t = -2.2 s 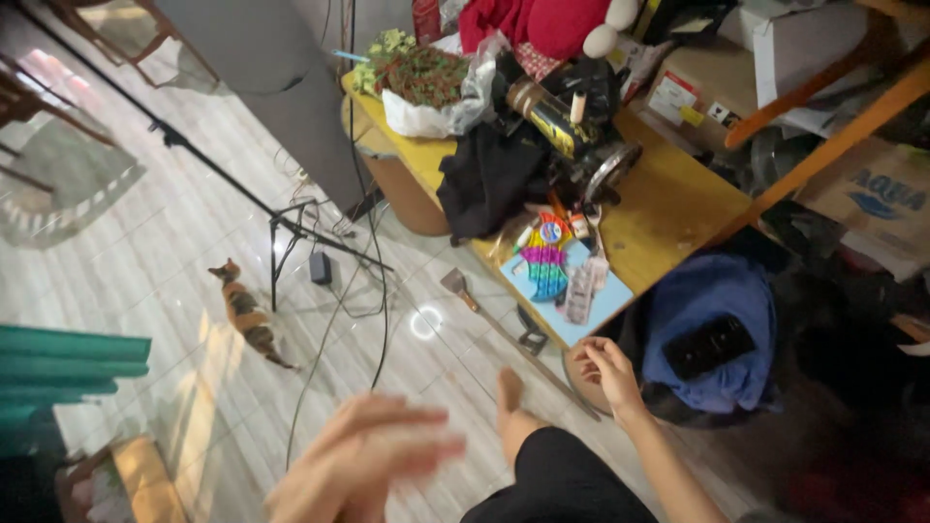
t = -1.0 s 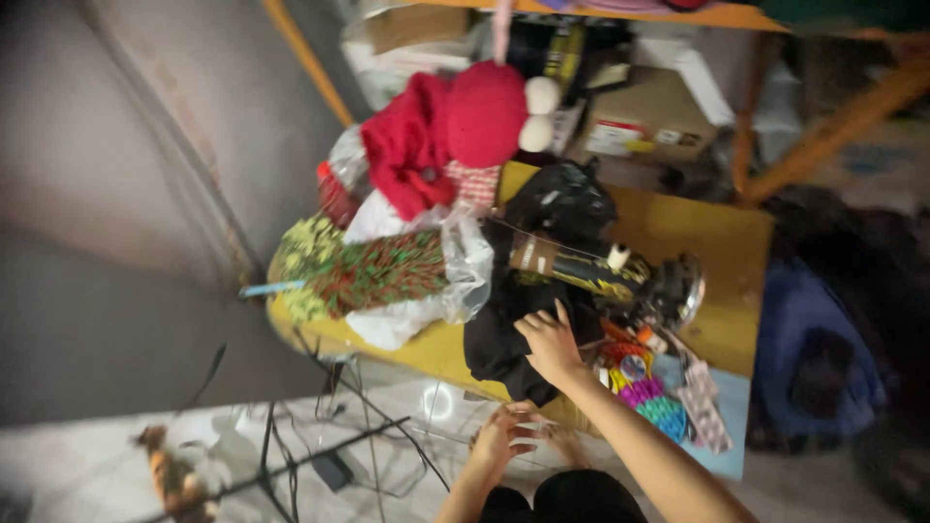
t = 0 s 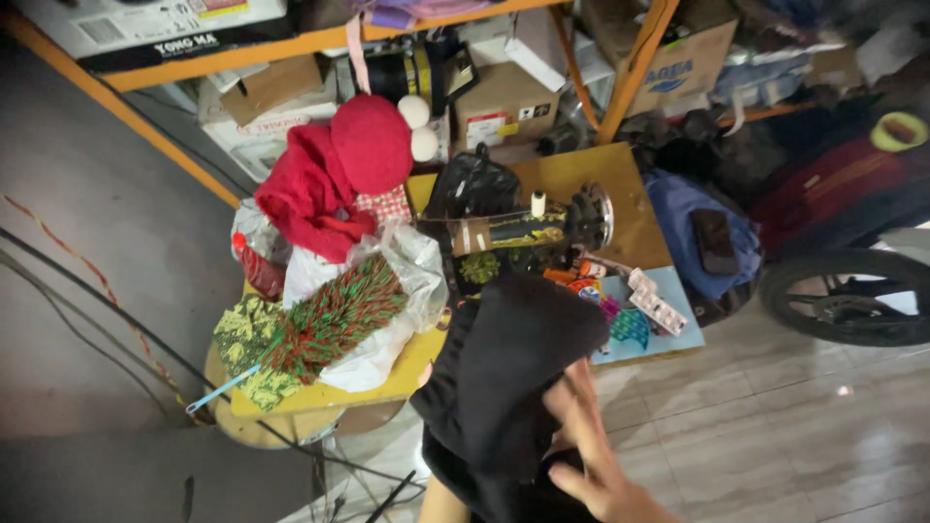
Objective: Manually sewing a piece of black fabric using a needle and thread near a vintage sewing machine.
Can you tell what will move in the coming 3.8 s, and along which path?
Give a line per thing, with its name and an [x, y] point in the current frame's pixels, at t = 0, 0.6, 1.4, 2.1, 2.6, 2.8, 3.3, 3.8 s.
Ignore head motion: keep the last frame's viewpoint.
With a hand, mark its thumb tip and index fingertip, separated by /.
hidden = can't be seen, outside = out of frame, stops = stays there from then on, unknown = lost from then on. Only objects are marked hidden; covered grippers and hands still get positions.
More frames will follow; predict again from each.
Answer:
black fabric: [506, 385] [558, 390] [640, 420] [762, 457] [767, 499] [789, 508] [858, 512] [831, 517]
left hand: [465, 403]/[487, 351] [480, 419]/[485, 343] [576, 384]/[604, 403] [709, 432]/[721, 444] [718, 445]/[722, 466] [716, 431]/[714, 426] [695, 398]/[715, 395] [655, 368]/[678, 358]
right hand: [549, 449]/[540, 393] [616, 374]/[591, 362] [708, 417]/[691, 406] [767, 504]/[854, 484] [810, 519]/[846, 495] outside/[880, 485] outside/[887, 470] outside

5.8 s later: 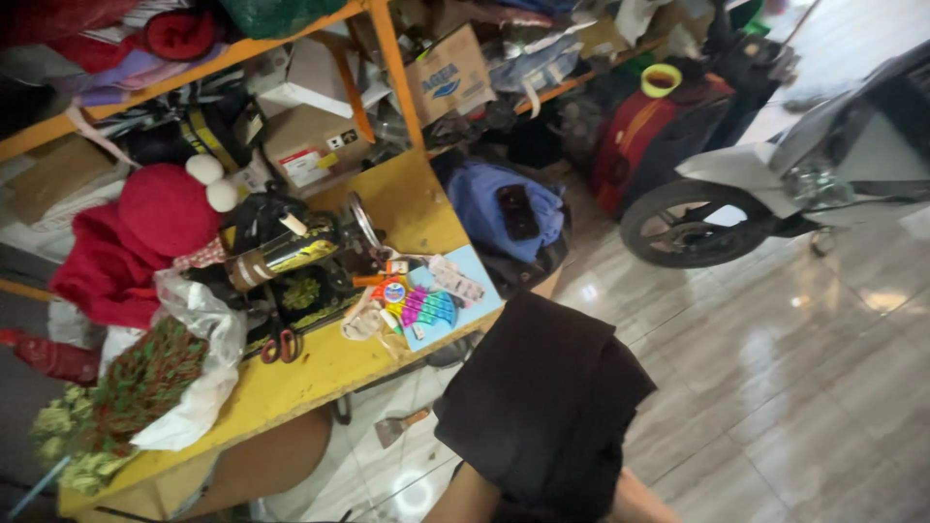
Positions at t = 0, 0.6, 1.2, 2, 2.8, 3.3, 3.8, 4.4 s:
black fabric: [541, 404] [530, 331] [551, 245] [470, 53] [449, 48] stops
silver pill blister pack: [456, 280] [456, 280] [456, 280] [456, 280] [456, 280] [406, 203] [378, 256] [385, 275]
left hand: [497, 348]/[554, 366] [490, 300]/[536, 314] [465, 237]/[507, 238] [489, 246]/[514, 239] [493, 221]/[502, 219] [439, 338]/[443, 331] [404, 368]/[396, 369] [431, 362]/[425, 357]

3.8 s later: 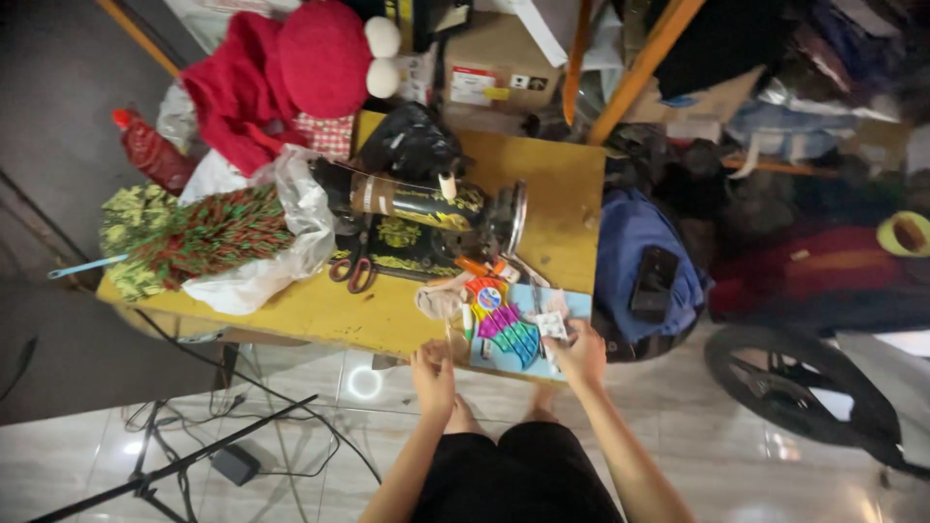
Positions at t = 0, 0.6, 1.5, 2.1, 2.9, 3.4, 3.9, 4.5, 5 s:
silver pill blister pack: [549, 327] [535, 317] [561, 339] [531, 318] [551, 322] [549, 309] [559, 316] [557, 335] [557, 335]
white tube with green cap: [466, 321] [466, 321] [466, 321] [466, 321] [466, 321] [466, 321] [473, 315] [520, 361] [528, 364]
clear plastic wrapper: [450, 340] [454, 341] [453, 342] [448, 339] [483, 327] [543, 345] [573, 305] [571, 296] [553, 309]
left hand: [447, 354]/[438, 347] [474, 365]/[472, 355] [508, 346]/[503, 346] [455, 346]/[441, 343] [491, 350]/[487, 347] [537, 351]/[535, 335] [475, 323]/[458, 326] [518, 370]/[506, 368] [530, 375]/[518, 376]
right hand: [546, 338]/[568, 326] [527, 310]/[543, 312] [552, 334]/[561, 326] [537, 335]/[540, 310] [553, 313]/[560, 303] [552, 338]/[552, 317] [560, 336]/[562, 311] [588, 301]/[587, 295] [577, 321]/[570, 312]

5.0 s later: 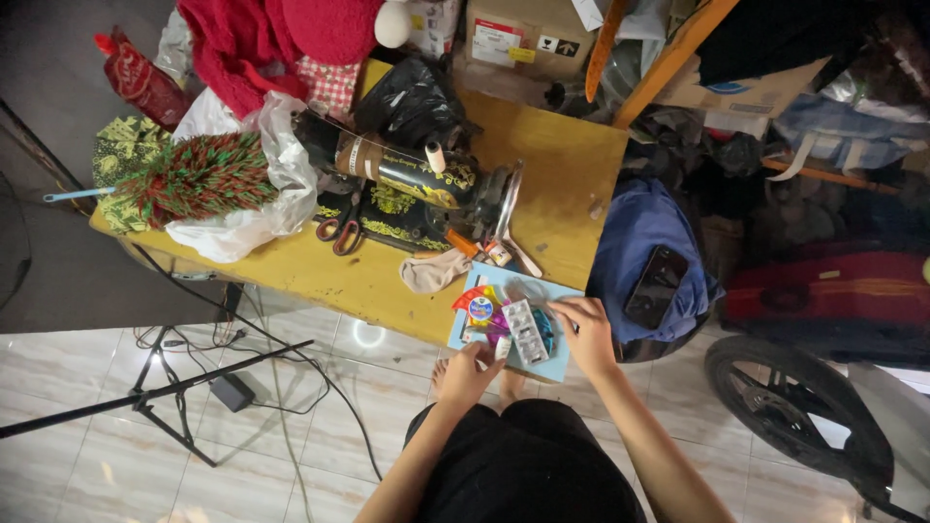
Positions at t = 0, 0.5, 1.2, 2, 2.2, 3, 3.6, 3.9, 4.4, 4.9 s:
white tube with green cap: [503, 349] [524, 334] [534, 316] stops
pale plastic spoon: [525, 259] [525, 259] [522, 258] [544, 241] [531, 281] [505, 286] stops
small red and white packet: [498, 254] [498, 254] [498, 254] [498, 254] [498, 254] [498, 245] [512, 304] [510, 312] stops
flat box with black lettering: hidden hidden hidden hidden hidden hidden hidden hidden [504, 253] [524, 247]
left hand: [503, 361]/[491, 359] [525, 351]/[516, 343] [478, 333]/[481, 327] [451, 316]/[454, 309] [477, 286]/[473, 262] [499, 254]/[504, 245] [491, 319]/[515, 297] [471, 308]/[469, 286] [484, 350]/[479, 356] [470, 350]/[462, 366]
right hand: [558, 313]/[551, 303] [523, 335]/[530, 333] [527, 263]/[530, 260] [569, 271]/[579, 270] [564, 321]/[569, 321] [575, 353]/[568, 348] [561, 335]/[554, 332] [539, 291]/[539, 287] [503, 256]/[521, 252] [541, 248]/[552, 250]

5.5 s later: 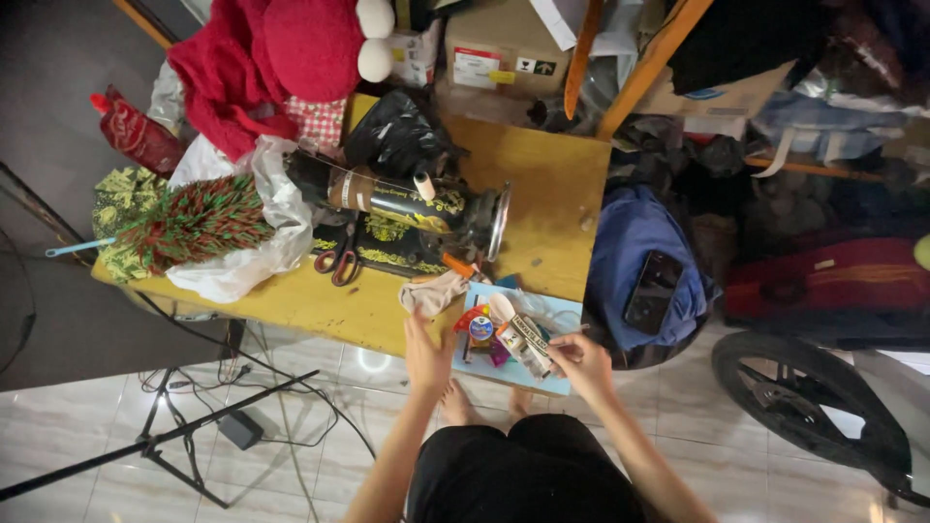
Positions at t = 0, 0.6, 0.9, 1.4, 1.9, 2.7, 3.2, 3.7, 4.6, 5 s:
orange lighter: [458, 266] [453, 267] [451, 268] hidden hidden [516, 357] [515, 321] [513, 339] stops
beige sock: [432, 295] [432, 295] [432, 295] [457, 283] [510, 296] [521, 328] stops
orange thread spool: hidden hidden hidden hidden [424, 288] [424, 288] [424, 288] [418, 303] [362, 205] [395, 183]
left hand: [444, 331]/[420, 302] [450, 294]/[459, 261] [445, 294]/[451, 281] [440, 292]/[451, 278] [481, 326]/[490, 305] [530, 367]/[523, 351] [516, 330]/[506, 315] [426, 321]/[418, 301] [345, 219]/[336, 207] [385, 184]/[383, 166]
right hand: [549, 347]/[551, 343] [571, 352]/[562, 352] [569, 351]/[560, 352] [567, 352]/[556, 353] [579, 346]/[568, 346] [587, 353]/[576, 352] [578, 357]/[568, 357] [574, 362]/[565, 360] [581, 351]/[576, 345] [582, 349]/[578, 344]

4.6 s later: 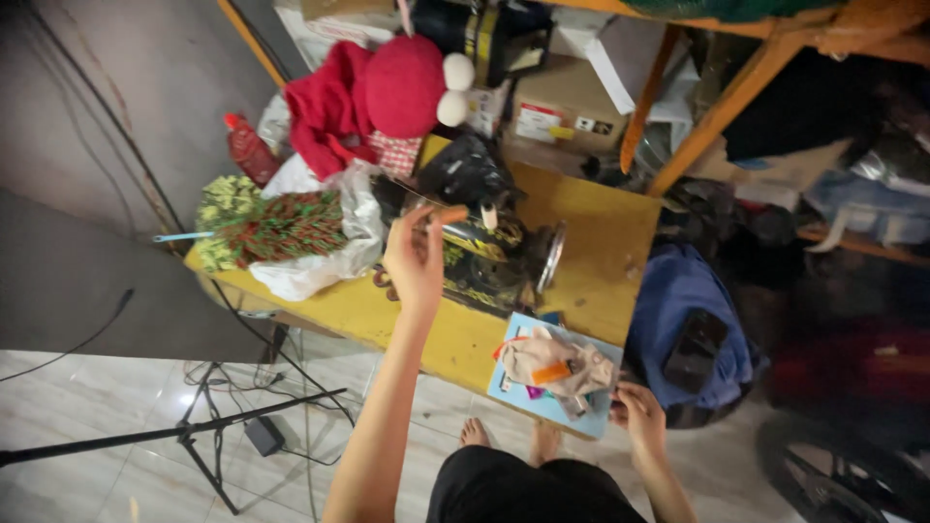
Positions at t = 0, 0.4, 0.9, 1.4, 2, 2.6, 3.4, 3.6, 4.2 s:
light blue book: [555, 376] [555, 376] [555, 376] [555, 376] [555, 376] [555, 376] [561, 375] [566, 376] [574, 388]
rainbow pop-it toy: [533, 391] [533, 391] [533, 391] [533, 391] [533, 391] [533, 391] [562, 387] [567, 392] [575, 403]
silver pill blister pack: [574, 404] [574, 404] [574, 404] [574, 404] [574, 404] [574, 404] [591, 400] [598, 403] [605, 415]
orange lighter: [551, 373] [551, 373] [551, 373] [551, 373] [551, 373] [551, 373] [556, 370] [562, 374] [570, 383]
beige sock: [558, 363] [558, 363] [558, 363] [558, 363] [558, 363] [558, 363] [564, 361] [571, 364] [577, 373]
orange thread spool: [450, 215] [482, 199] [492, 203] [516, 217] [534, 239] stops
left hand: [437, 223]/[431, 213] [479, 195]/[480, 180] [492, 195]/[494, 178] [509, 231]/[495, 227] [532, 249]/[526, 242] [521, 353]/[508, 345] [515, 367]/[502, 361] [517, 369]/[507, 368] [522, 378]/[513, 375]
right hand: [624, 390]/[618, 384] [625, 390]/[620, 385] [627, 393]/[621, 389] [632, 395]/[626, 391] [640, 399]/[633, 394] [619, 399]/[621, 393] [617, 397]/[617, 397] [621, 403]/[620, 400] [627, 416]/[635, 406]

